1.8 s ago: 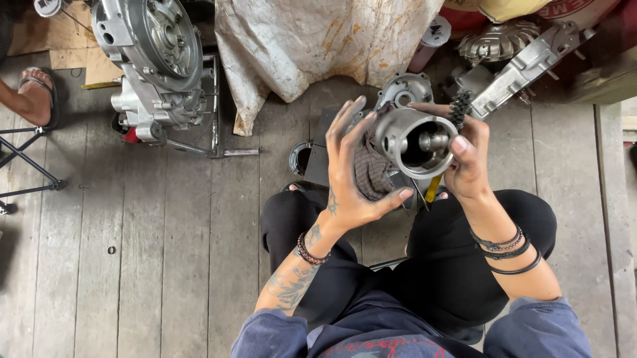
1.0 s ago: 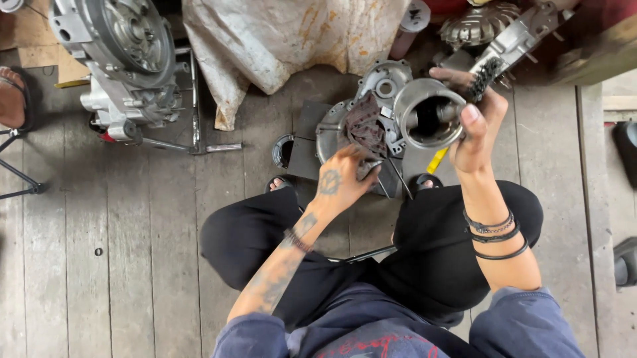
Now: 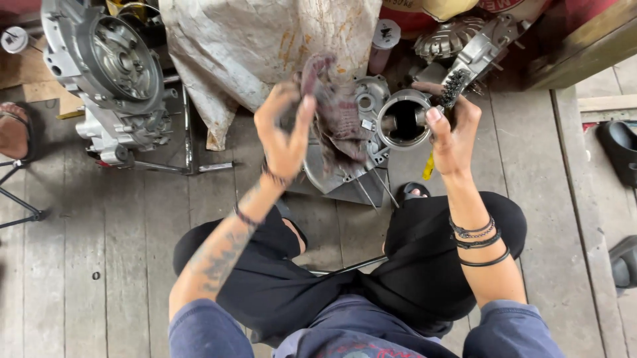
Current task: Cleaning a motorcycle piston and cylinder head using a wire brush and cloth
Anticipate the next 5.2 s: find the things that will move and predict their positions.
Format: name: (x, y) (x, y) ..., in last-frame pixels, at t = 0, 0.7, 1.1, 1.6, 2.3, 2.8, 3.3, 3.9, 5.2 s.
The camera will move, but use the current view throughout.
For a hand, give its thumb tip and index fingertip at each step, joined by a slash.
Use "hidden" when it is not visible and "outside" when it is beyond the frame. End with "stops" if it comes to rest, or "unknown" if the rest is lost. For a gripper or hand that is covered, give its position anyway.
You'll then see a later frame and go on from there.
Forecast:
silver metal piston: (406, 119) (381, 118) (368, 127) (384, 134) (386, 133) (380, 143) (383, 140) (388, 132) (400, 135)
yellow-handled wire brush: (441, 131) (406, 128) (401, 130) (406, 130) (407, 127) (401, 131) (401, 131) (410, 127) (386, 144)
dirty brownish rag: (333, 111) (354, 127) (330, 118) (355, 120) (345, 110) (342, 121) (341, 122) (354, 108) (332, 163)
left hand: (311, 95)/(307, 96) (392, 145)/(381, 120) (387, 150)/(367, 126) (382, 164)/(377, 142) (383, 161)/(370, 138) (382, 177)/(375, 149) (377, 179)/(369, 157) (371, 180)/(382, 130) (372, 157)/(359, 100)
right hand: (428, 108)/(418, 86) (389, 127)/(384, 82) (379, 134)/(376, 88) (414, 106)/(374, 104) (395, 111)/(387, 99) (396, 113)/(376, 105) (399, 111)/(374, 106) (402, 115)/(396, 101) (410, 94)/(384, 101)

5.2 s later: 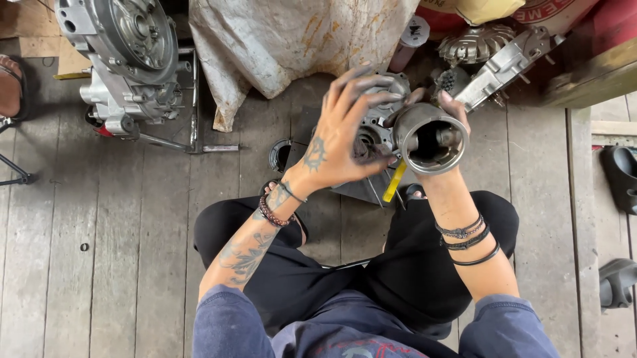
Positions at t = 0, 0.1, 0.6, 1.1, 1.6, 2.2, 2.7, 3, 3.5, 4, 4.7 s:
silver metal piston: (430, 139) (427, 141) (381, 161) (363, 120) (373, 118) (374, 122) (378, 125) (378, 137) (344, 133) (350, 136) (335, 126)
yellow-handled wire brush: (413, 147) (410, 149) (425, 111) (449, 117) (417, 139) (449, 135) (410, 151) (431, 162) (447, 111) (434, 102) (419, 173)
left hand: (398, 160)/(397, 98) (404, 172)/(403, 97) (405, 160)/(400, 125) (374, 125)/(362, 84) (362, 103)/(384, 86) (392, 116)/(377, 90) (399, 123)/(390, 97) (386, 148)/(391, 107) (362, 167)/(342, 104) (364, 170)/(354, 106) (366, 138)/(340, 100)
right hand: (447, 97)/(418, 101) (442, 100)/(421, 98) (411, 99)/(421, 75) (434, 112)/(446, 99) (404, 129)/(409, 129) (429, 130)/(436, 117) (392, 145)/(397, 148) (398, 155)/(406, 155) (439, 107)/(445, 99) (425, 99)/(420, 99) (421, 192)/(426, 176)

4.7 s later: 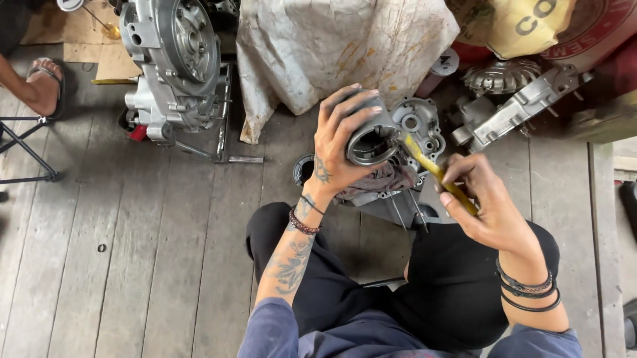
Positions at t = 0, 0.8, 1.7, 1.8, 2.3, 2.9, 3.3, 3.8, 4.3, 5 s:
silver metal piston: (370, 133) (389, 138) (394, 139) (394, 140) (397, 146) (402, 144) stops
yellow-handled wire brush: (444, 180) (449, 204) (452, 219) (451, 218) (452, 213) (455, 230) (450, 200) (437, 202) (450, 206) (453, 229)
left hand: (396, 146)/(379, 109) (418, 156)/(407, 124) (416, 165)/(418, 135) (415, 165)/(418, 135) (423, 164)/(424, 139) (425, 165)/(425, 138) (435, 162)/(430, 135) (433, 170)/(433, 137) (433, 179)/(435, 140) (431, 172)/(428, 139)
right hand: (444, 198)/(451, 182) (416, 187)/(408, 168) (432, 203)/(413, 187) (431, 204)/(412, 187) (427, 191)/(411, 176) (432, 205)/(415, 190) (432, 178)/(412, 172) (415, 172)/(406, 169) (434, 180)/(415, 172) (438, 206)/(421, 197)

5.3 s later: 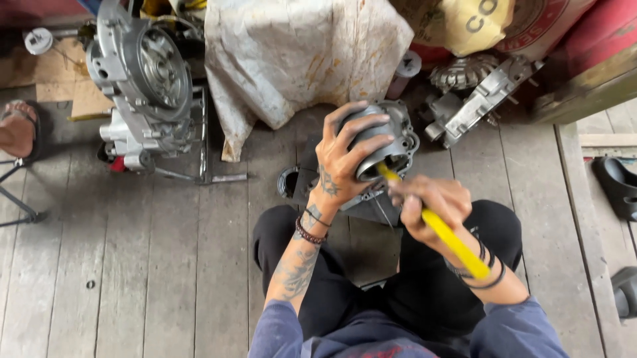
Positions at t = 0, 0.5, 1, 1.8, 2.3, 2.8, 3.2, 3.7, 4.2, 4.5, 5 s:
silver metal piston: (374, 143) (378, 146) (375, 143) (371, 143) (374, 142) (344, 137) (348, 147) (367, 132) (414, 124) (409, 134) (404, 141)
yellow-handled wire brush: (429, 216) (437, 229) (420, 216) (424, 215) (487, 196) (487, 166) (432, 135) (390, 139) (439, 116) (436, 118) (432, 123)
left hand: (401, 170)/(396, 135) (405, 168)/(398, 133) (399, 153)/(394, 133) (398, 165)/(394, 137) (402, 156)/(394, 132) (371, 144)/(348, 122) (392, 169)/(358, 116) (371, 146)/(354, 105) (403, 149)/(390, 132) (407, 163)/(398, 148) (404, 168)/(404, 157)
right hand: (408, 192)/(398, 191) (415, 203)/(408, 205) (404, 195)/(389, 191) (403, 196)/(381, 189) (475, 190)/(425, 210) (463, 165)/(472, 147) (429, 138)/(427, 134) (403, 121)/(397, 117) (426, 122)/(424, 102) (420, 134)/(420, 109) (404, 142)/(407, 116)

